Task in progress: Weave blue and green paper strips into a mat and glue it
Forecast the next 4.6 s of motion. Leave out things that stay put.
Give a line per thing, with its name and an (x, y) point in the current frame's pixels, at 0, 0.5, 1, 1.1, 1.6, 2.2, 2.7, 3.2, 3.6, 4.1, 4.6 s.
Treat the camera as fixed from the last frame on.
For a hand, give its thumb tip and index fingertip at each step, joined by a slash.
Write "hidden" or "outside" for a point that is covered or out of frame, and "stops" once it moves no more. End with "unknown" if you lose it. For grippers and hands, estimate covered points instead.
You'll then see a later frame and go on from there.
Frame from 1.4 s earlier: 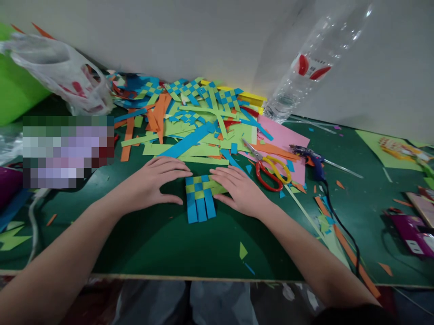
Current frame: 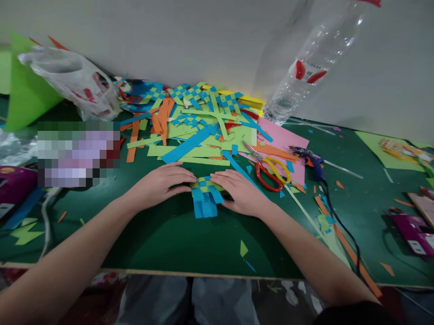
blue and green woven paper mat: (205, 193) (207, 194) (213, 180) (214, 180) (213, 184) (213, 186) (209, 186) (203, 186) stops
left hand: (192, 190)/(197, 184) (190, 186)/(198, 183) (201, 195)/(199, 180) (202, 196)/(200, 180) (197, 185)/(201, 176) (202, 197)/(207, 186) (198, 183)/(202, 174) (194, 174)/(198, 178) (195, 181)/(188, 188) (184, 182)/(180, 184) (184, 183)/(179, 186)
right hand: (218, 199)/(208, 181) (217, 193)/(209, 185) (223, 182)/(224, 193) (223, 180)/(226, 192) (235, 173)/(229, 170) (236, 173)/(222, 180) (216, 203)/(205, 179) (210, 209)/(203, 191) stops

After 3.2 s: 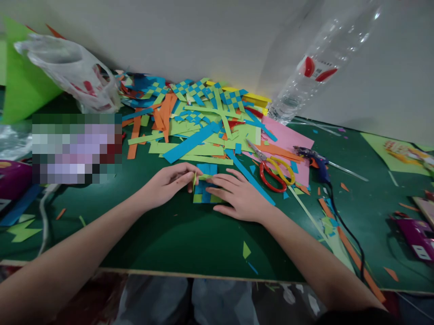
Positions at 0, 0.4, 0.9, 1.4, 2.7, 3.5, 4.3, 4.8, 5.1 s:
left hand: (197, 173)/(201, 177) (198, 180)/(191, 187) (186, 181)/(182, 183) (186, 182)/(181, 185) (184, 178)/(180, 182) (185, 181)/(182, 184) (193, 182)/(191, 186) (192, 184)/(188, 175) (189, 196)/(186, 186)
right hand: (213, 209)/(206, 190) (213, 209)/(208, 193) (213, 208)/(207, 193) (213, 208)/(207, 192) (213, 208)/(207, 192) (213, 208)/(207, 192) (212, 208)/(206, 192) (215, 203)/(209, 192) (219, 198)/(216, 194)

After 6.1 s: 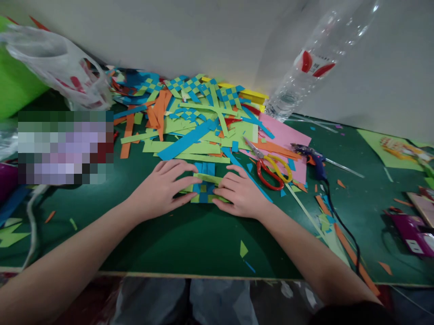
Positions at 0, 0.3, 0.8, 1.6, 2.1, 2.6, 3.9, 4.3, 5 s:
left hand: (194, 192)/(200, 183) (197, 195)/(200, 192) (197, 194)/(200, 191) (197, 198)/(205, 188) (198, 198)/(204, 192) (197, 197)/(202, 190) (190, 188)/(195, 180) (187, 194)/(186, 188) (188, 192)/(194, 192)
right hand: (213, 200)/(214, 195) (213, 199)/(212, 193) (210, 198)/(207, 175) stops

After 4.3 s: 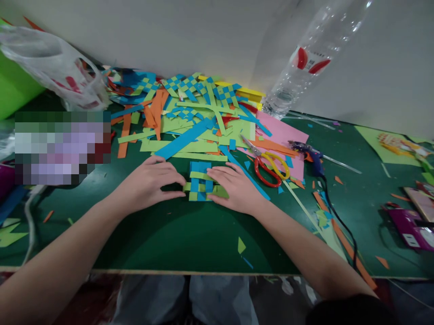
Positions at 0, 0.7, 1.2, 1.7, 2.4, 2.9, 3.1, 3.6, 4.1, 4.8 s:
left hand: (185, 192)/(184, 186) (186, 190)/(191, 190) (184, 187)/(181, 190) (187, 191)/(185, 195) (188, 187)/(186, 193) (193, 199)/(199, 190) (193, 201)/(199, 191) (192, 187)/(197, 173) (194, 192)/(197, 175) (193, 185)/(195, 171)
right hand: (208, 196)/(205, 174) (208, 197)/(204, 175) (208, 197)/(205, 174) (208, 196)/(205, 174) (208, 197)/(205, 172) (209, 195)/(204, 170) (209, 196)/(205, 172) (206, 199)/(202, 175) (223, 181)/(217, 173) (214, 191)/(214, 155)

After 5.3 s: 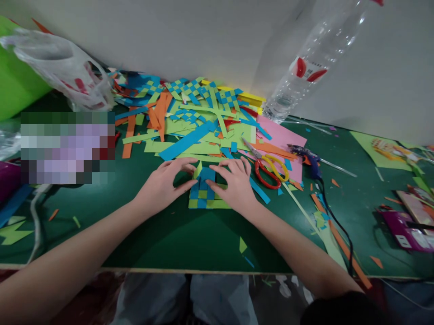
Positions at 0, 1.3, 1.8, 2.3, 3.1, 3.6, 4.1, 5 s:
left hand: (197, 180)/(198, 162) (194, 178)/(194, 163) (196, 179)/(196, 168) (196, 184)/(200, 182) (198, 197)/(197, 176) (197, 215)/(199, 180) (197, 214)/(199, 185) (198, 205)/(197, 178)
right hand: (207, 180)/(210, 168) (204, 194)/(199, 188) (204, 213)/(203, 207) (207, 208)/(209, 206) (216, 197)/(213, 186) (218, 212)/(215, 181) (217, 211)/(221, 186) (213, 205)/(213, 183)

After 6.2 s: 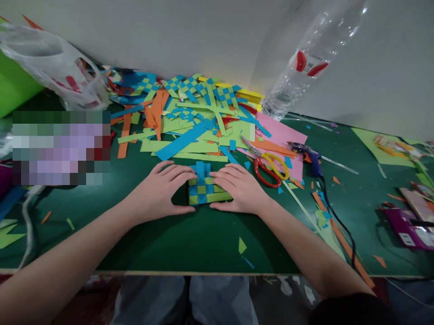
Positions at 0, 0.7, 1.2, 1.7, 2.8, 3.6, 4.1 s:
left hand: (194, 206)/(197, 181) (194, 201)/(195, 185) (192, 194)/(195, 180) (193, 204)/(199, 186) (193, 196)/(196, 196) (67, 125)/(51, 123) unknown
right hand: (211, 206)/(208, 183) (210, 205)/(207, 184) (211, 206)/(211, 192) (208, 203)/(207, 195) stops

